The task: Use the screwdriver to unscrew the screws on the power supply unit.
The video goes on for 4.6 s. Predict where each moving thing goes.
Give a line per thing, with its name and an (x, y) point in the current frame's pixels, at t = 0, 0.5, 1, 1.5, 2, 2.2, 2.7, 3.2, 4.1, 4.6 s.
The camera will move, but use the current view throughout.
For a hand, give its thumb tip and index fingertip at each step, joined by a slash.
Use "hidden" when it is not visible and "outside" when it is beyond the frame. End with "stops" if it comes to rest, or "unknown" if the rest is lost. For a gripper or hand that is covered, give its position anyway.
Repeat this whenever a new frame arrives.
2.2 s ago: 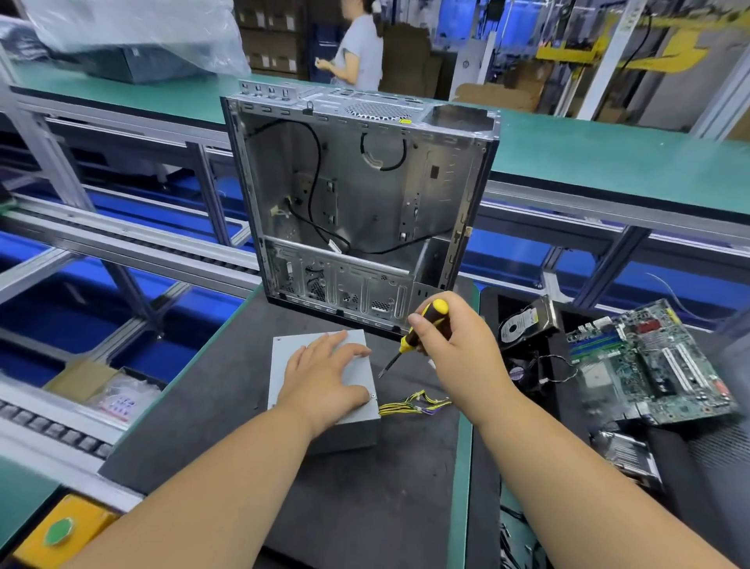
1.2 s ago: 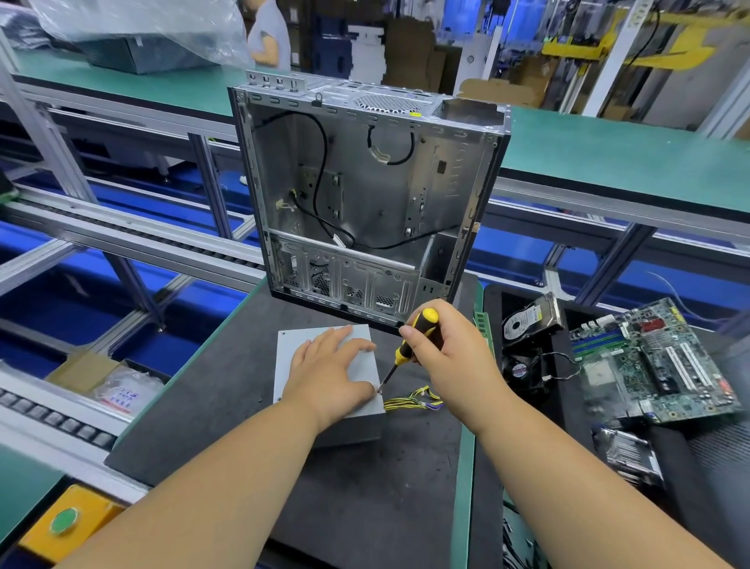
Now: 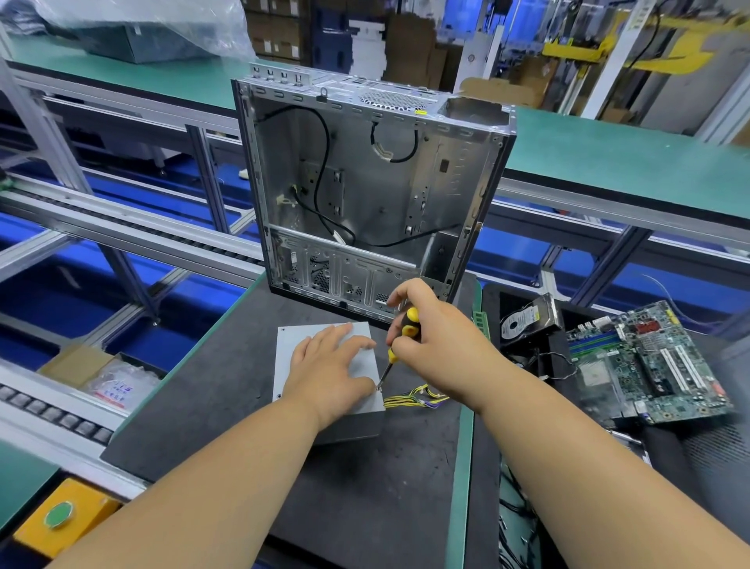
yellow and black screwdriver: (398, 344) (392, 340) (391, 339) (393, 346) (386, 346) (389, 343) (389, 343) (402, 343) (383, 349) (392, 343)
right hand: (399, 338)/(389, 307) (383, 329)/(386, 313) (385, 331)/(391, 316) (380, 329)/(393, 327) (375, 318)/(392, 321) (380, 313)/(389, 311) (371, 315)/(399, 322) (400, 307)/(415, 307) (399, 335)/(378, 349) (381, 318)/(397, 308)

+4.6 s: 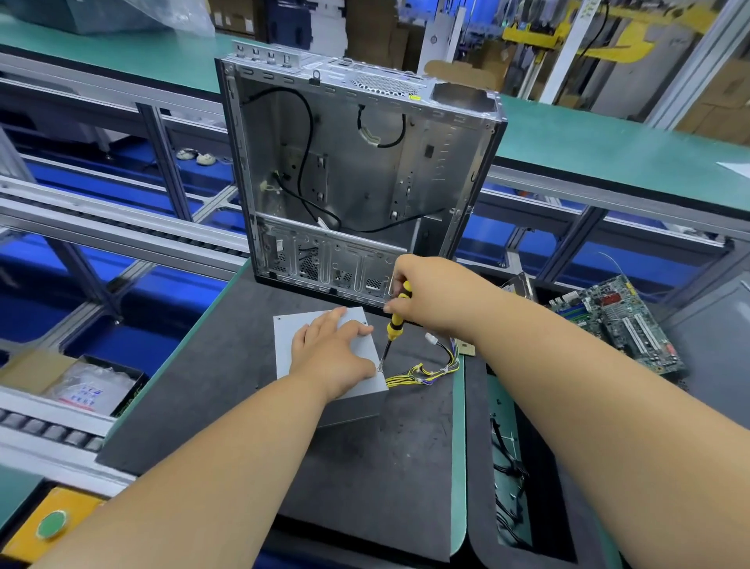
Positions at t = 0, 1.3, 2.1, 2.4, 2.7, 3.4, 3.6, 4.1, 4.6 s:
yellow and black screwdriver: (396, 325) (403, 325) (402, 325) (404, 327) (405, 327) (466, 330) (460, 333) (424, 334) (412, 330)
left hand: (369, 367)/(372, 329) (371, 365)/(372, 327) (370, 365)/(372, 328) (370, 365)/(372, 328) (371, 367)/(374, 328) (388, 359)/(388, 360) (383, 364)/(382, 364) (365, 369)/(380, 365) (368, 371)/(380, 365)
right hand: (384, 301)/(399, 291) (391, 292)/(404, 300) (388, 291)/(407, 302) (396, 296)/(408, 296) (408, 309)/(403, 298) (487, 303)/(489, 320) (473, 307)/(479, 325) (429, 310)/(439, 323) (411, 306)/(422, 314)

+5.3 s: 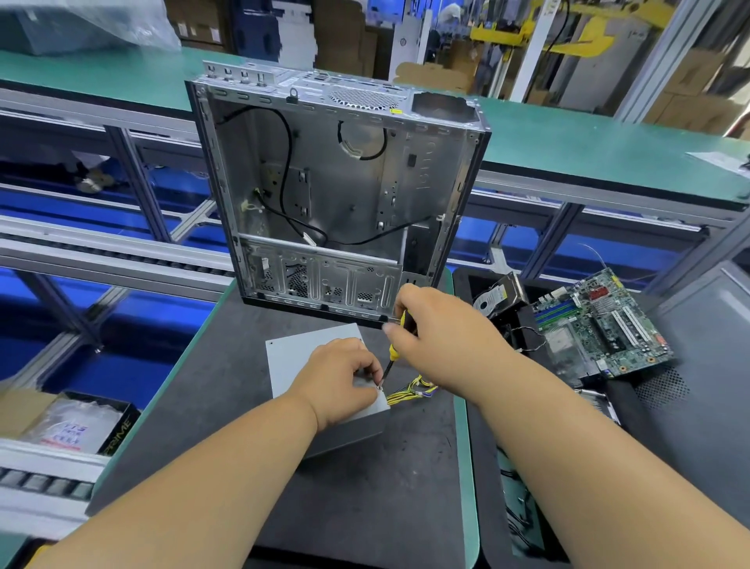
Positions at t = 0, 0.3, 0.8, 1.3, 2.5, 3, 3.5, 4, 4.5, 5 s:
right hand: (387, 322)/(404, 320) (392, 330)/(391, 317) (385, 324)/(393, 321) (375, 310)/(401, 313) (386, 317)/(381, 306) (384, 315)/(387, 309) (382, 312)/(392, 310) (388, 311)/(395, 309) (388, 313)/(388, 308) (387, 310)/(398, 305)

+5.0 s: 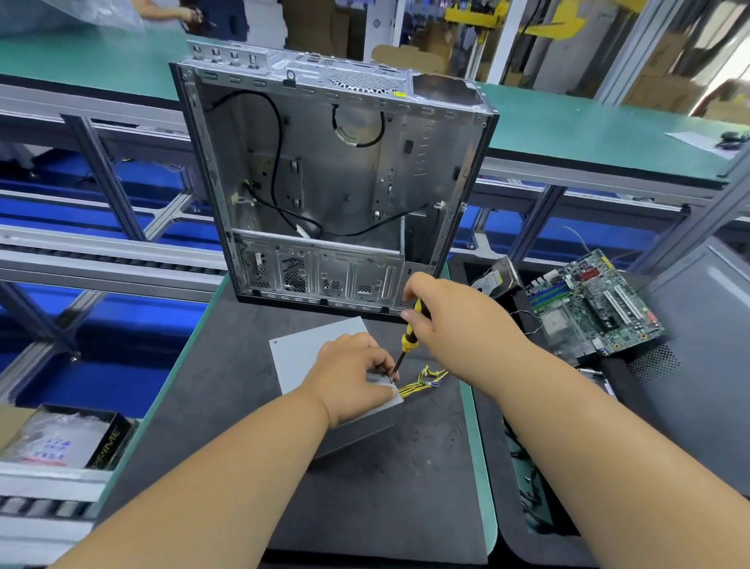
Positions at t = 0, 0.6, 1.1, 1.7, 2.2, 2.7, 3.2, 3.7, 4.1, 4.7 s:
yellow and black screwdriver: (411, 333) (437, 339) (505, 341) (600, 364) (602, 384) (483, 359) (408, 356) (398, 344) (399, 349) (541, 377)
power supply unit with yellow wires: (335, 387) (335, 387) (335, 387) (335, 387) (335, 387) (335, 387) (339, 387) (331, 357) stops
grey metal power supply cover: (333, 373) (333, 373) (333, 373) (333, 373) (333, 373) (333, 373) (335, 377) (329, 345) stops
left hand: (395, 386)/(398, 377) (401, 375)/(395, 373) (428, 349)/(427, 358) (517, 397)/(526, 399) (535, 403)/(544, 399) (390, 351)/(398, 338) (299, 407)/(280, 411) (287, 357)/(275, 358) (287, 360)/(277, 350) (423, 351)/(432, 326)
right hand: (402, 304)/(411, 299) (454, 318)/(455, 325) (526, 323)/(525, 334) (615, 376)/(610, 380) (596, 404)/(591, 385) (464, 374)/(470, 377) (382, 376)/(394, 379) (372, 359)/(387, 366) (383, 355)/(385, 361) (538, 385)/(542, 394)

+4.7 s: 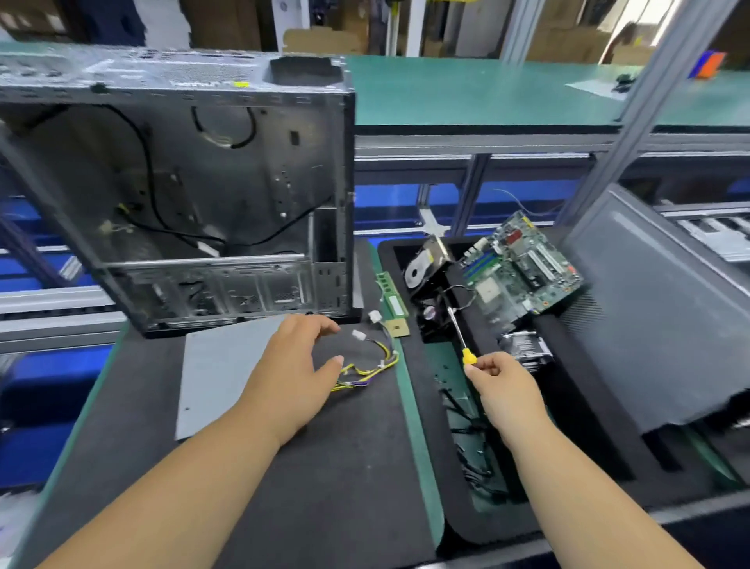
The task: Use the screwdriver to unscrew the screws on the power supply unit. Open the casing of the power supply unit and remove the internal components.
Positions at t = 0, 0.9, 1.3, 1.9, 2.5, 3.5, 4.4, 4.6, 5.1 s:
yellow and black screwdriver: (468, 354) (513, 387) (514, 394) stops
power supply unit with yellow wires: (240, 381) (240, 381) (240, 381) (249, 388) (242, 432) (271, 480) (285, 409) stops
grey metal power supply cover: (234, 373) (234, 373) (234, 373) (245, 375) (238, 418) (264, 463) (285, 388) stops
left hand: (338, 357)/(341, 330) (399, 371)/(414, 351) (284, 360)/(283, 335) (218, 341)/(214, 323) (191, 409)/(186, 396) (204, 465)/(173, 477) (243, 383)/(229, 397) (245, 372)/(247, 387) (252, 367)/(262, 381)
right hand: (467, 363)/(471, 371) (511, 389)/(525, 388) (432, 356)/(440, 352) (304, 378)/(329, 381) (297, 385)/(328, 397) (315, 395)/(294, 380) (313, 366)/(321, 384) (309, 366)/(312, 383) (290, 355)/(303, 370)

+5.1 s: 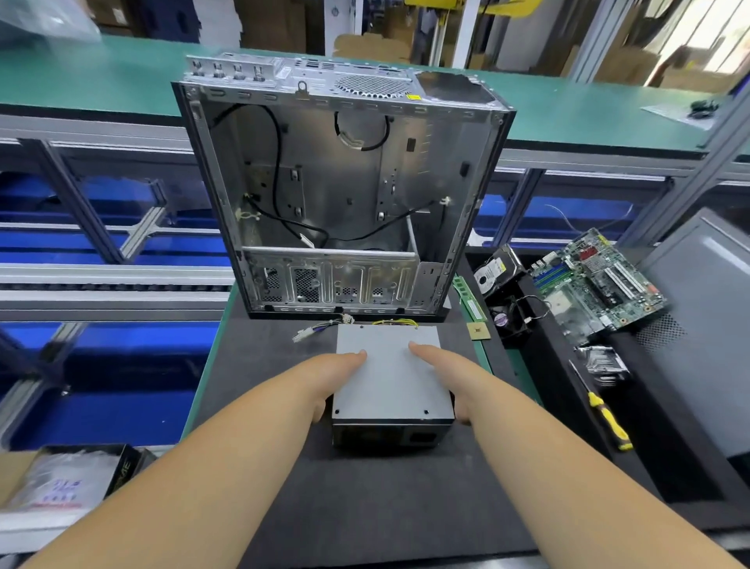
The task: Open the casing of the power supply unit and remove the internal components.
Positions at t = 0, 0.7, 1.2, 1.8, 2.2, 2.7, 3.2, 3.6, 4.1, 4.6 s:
yellow and black screwdriver: (600, 406) (600, 406) (600, 406) (600, 406) (600, 406) (600, 406) (600, 406) (600, 406) (594, 396) (545, 360)
grey metal power supply cover: (391, 373) (389, 335) (335, 304) (238, 381) (233, 375) (250, 350) (257, 357) stops
left hand: (364, 353)/(365, 368) (347, 331)/(348, 340) (274, 304)/(298, 293) (184, 378)/(206, 378) (182, 356)/(203, 371) (181, 321)/(211, 325) (290, 324)/(303, 306) (414, 344)/(429, 334) (457, 356)/(473, 350) (402, 383)/(415, 384)
right hand: (404, 346)/(408, 361) (418, 313)/(420, 324) (381, 278)/(376, 269) (212, 412)/(214, 376) (213, 427)/(203, 411) (240, 398)/(223, 382) (353, 325)/(341, 310) (490, 336)/(486, 328) (581, 398)/(600, 391) (544, 362)/(539, 359)

